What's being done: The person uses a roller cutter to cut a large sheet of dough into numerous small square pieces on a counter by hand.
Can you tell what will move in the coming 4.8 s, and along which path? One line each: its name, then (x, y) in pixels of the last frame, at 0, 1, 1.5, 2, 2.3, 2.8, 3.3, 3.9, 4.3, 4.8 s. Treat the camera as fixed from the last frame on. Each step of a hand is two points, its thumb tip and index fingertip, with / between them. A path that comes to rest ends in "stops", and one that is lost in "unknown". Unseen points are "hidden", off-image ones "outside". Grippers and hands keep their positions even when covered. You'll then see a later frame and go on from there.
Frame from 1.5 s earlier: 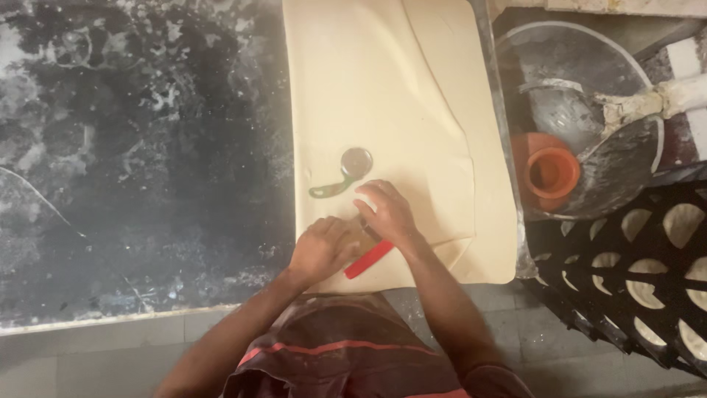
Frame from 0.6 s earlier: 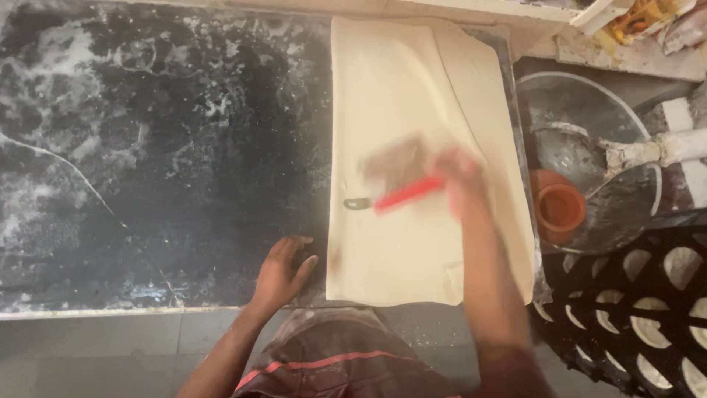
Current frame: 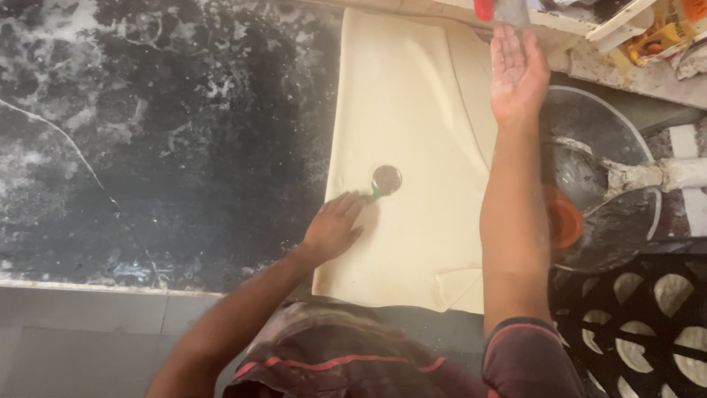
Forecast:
red-handled metal dough scraper: (500, 10) (549, 14) (549, 14) (549, 14) (549, 14) (549, 14) (549, 14) (549, 14) hidden hidden
green-handled roller cutter: (380, 187) (65, 190) hidden hidden hidden hidden hidden (53, 173) stops
large dough sheet: (414, 164) (414, 164) (414, 164) (414, 164) (444, 187) (464, 193) (446, 176) (442, 159) (441, 157) (426, 193)
left hand: (358, 229)/(362, 200) (64, 220)/(23, 224) (419, 313)/(432, 290) (454, 325)/(457, 306) (442, 307)/(443, 294) (361, 245)/(379, 245) (360, 242)/(354, 234) (347, 236)/(341, 222) (314, 258)/(318, 237) (157, 328)/(148, 309)
right hand: (537, 39)/(524, 27) (493, 227)/(494, 222) (507, 313)/(516, 299) (480, 322)/(497, 304) (499, 331)/(512, 322) (365, 309)/(357, 301) (491, 92)/(501, 93) (468, 54)/(481, 40) (375, 24)/(378, 9) (264, 155)/(258, 137)

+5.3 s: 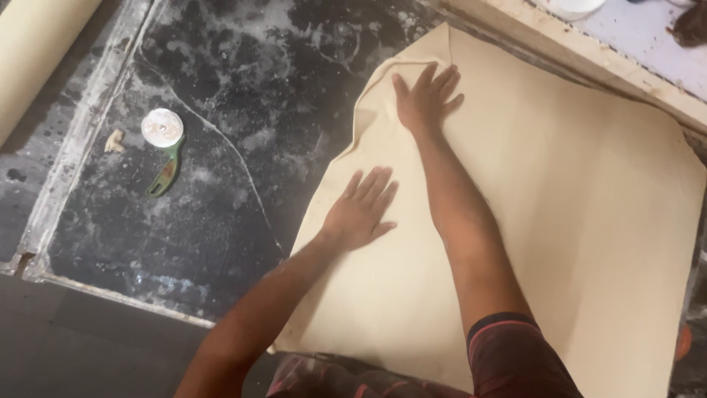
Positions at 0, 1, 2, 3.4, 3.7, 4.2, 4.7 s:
green-handled roller cutter: (166, 148) (166, 148) (166, 148) (168, 172) (208, 207) (377, 183) (263, 208)
large dough sheet: (503, 227) (488, 158) (363, 93) stops
left hand: (395, 222)/(394, 181) (388, 179)/(368, 136) (377, 187)/(353, 147) (148, 361)/(146, 333) (189, 356)/(190, 336) (218, 273)/(195, 264) (248, 219)/(239, 216)
right hand: (397, 79)/(437, 63) (346, 4)/outside (316, 57)/(335, 19) (159, 201)/(173, 175) (219, 226)/(228, 219) (382, 204)/(373, 215) (279, 215)/(291, 218)

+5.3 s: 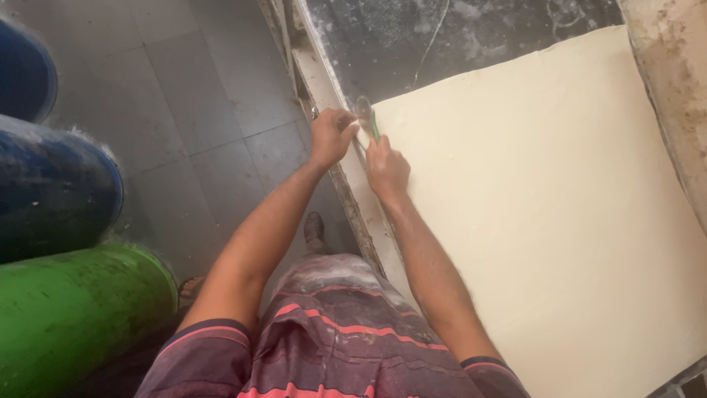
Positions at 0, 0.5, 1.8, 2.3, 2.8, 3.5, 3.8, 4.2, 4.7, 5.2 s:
green-handled roller cutter: (370, 122) (384, 162) (407, 192) (435, 163) (439, 153) (438, 160) (437, 172) (441, 226) (456, 299) (495, 271)
dough strip with a thin tapered tail: (362, 137) (365, 148) (378, 177) (406, 161) (417, 148) (410, 146) (406, 147) (417, 219) (423, 229) (428, 179)
left hand: (356, 126)/(353, 117) (350, 127)/(343, 118) (359, 155)/(370, 162) (404, 167)/(403, 173) (420, 154)/(405, 151) (414, 123)/(401, 116) (398, 111)/(397, 109) (415, 213)/(401, 233) (428, 231)/(415, 241) (429, 195)/(430, 191)
right hand: (372, 142)/(377, 148) (390, 181)/(396, 185) (409, 214)/(413, 217) (431, 187)/(436, 194) (436, 178)/(440, 185) (437, 185)/(440, 191) (436, 199)/(439, 205) (438, 251)/(443, 257) (453, 316)/(457, 318) (481, 284)/(476, 280)

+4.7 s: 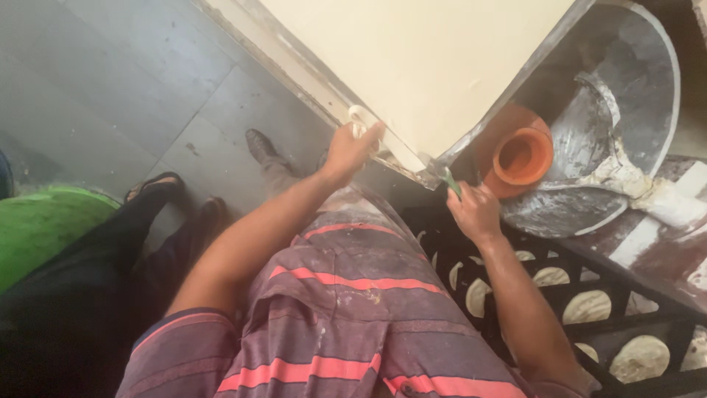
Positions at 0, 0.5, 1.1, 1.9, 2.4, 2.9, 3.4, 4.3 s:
green-handled roller cutter: (443, 175) (461, 129) outside outside outside outside outside outside
dough strip with a thin tapered tail: (373, 127) (333, 57) outside outside outside stops
left hand: (379, 127)/(374, 144) (348, 90)/(349, 85) outside outside outside outside outside outside
right hand: (451, 191)/(454, 190) (456, 147)/(451, 146) outside outside outside outside outside outside

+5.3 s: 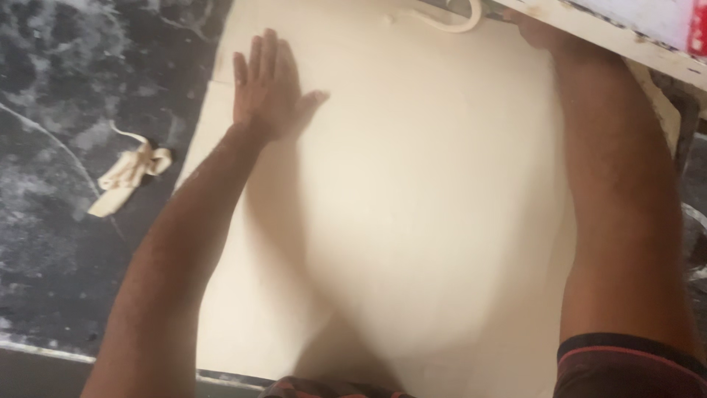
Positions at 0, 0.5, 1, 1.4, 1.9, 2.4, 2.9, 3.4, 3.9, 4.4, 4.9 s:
green-handled roller cutter: hidden hidden hidden hidden hidden hidden (505, 193) (462, 308) (427, 311) (339, 320) (292, 336)
long dough strip with a wide end: (453, 24) (453, 24) (453, 24) (453, 24) (453, 24) (453, 24) (576, 148) (357, 387) (1, 269) outside (39, 261)
left hand: (324, 95)/(286, 39) (466, 166)/(446, 106) (453, 158)/(435, 97) (454, 154)/(437, 94) (453, 155)/(436, 95) (456, 153)/(440, 94) (465, 192)/(443, 112) (336, 365)/(354, 342) outside outside (172, 262)/(188, 248)

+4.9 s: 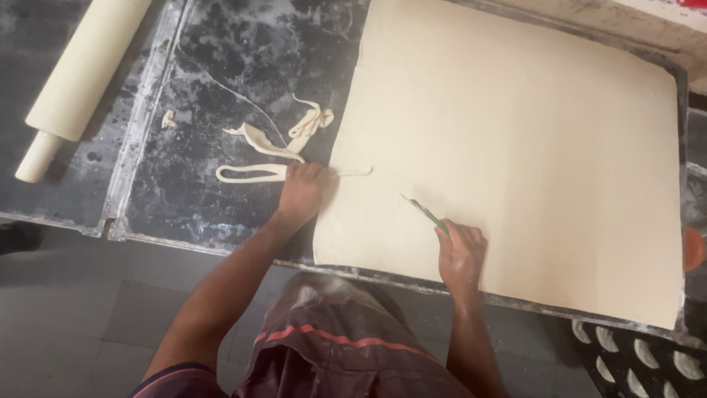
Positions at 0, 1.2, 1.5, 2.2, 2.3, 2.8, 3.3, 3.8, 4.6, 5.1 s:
green-handled roller cutter: (424, 211) (498, 145) (483, 55) (493, 5) (493, 8) (486, 2) (487, 27) (491, 59) (493, 149) (480, 211)
long dough strip with a wide end: (265, 164) (326, 153) stops
left hand: (321, 183)/(330, 172) (437, 162)/(434, 137) (447, 174)/(448, 139) (450, 189)/(445, 150) (449, 190)/(445, 151) (446, 189)/(442, 150) (446, 184)/(443, 144) (453, 224)/(450, 184) (427, 267)/(435, 237) (413, 295)/(427, 280)
right hand: (440, 228)/(441, 222) (498, 166)/(483, 173) (478, 73)/(470, 83) (483, 19)/(482, 31) (483, 21)/(481, 33) (480, 13)/(478, 22) (479, 40)/(479, 48) (483, 75)/(484, 83) (485, 166)/(483, 175) (472, 231)/(470, 239)

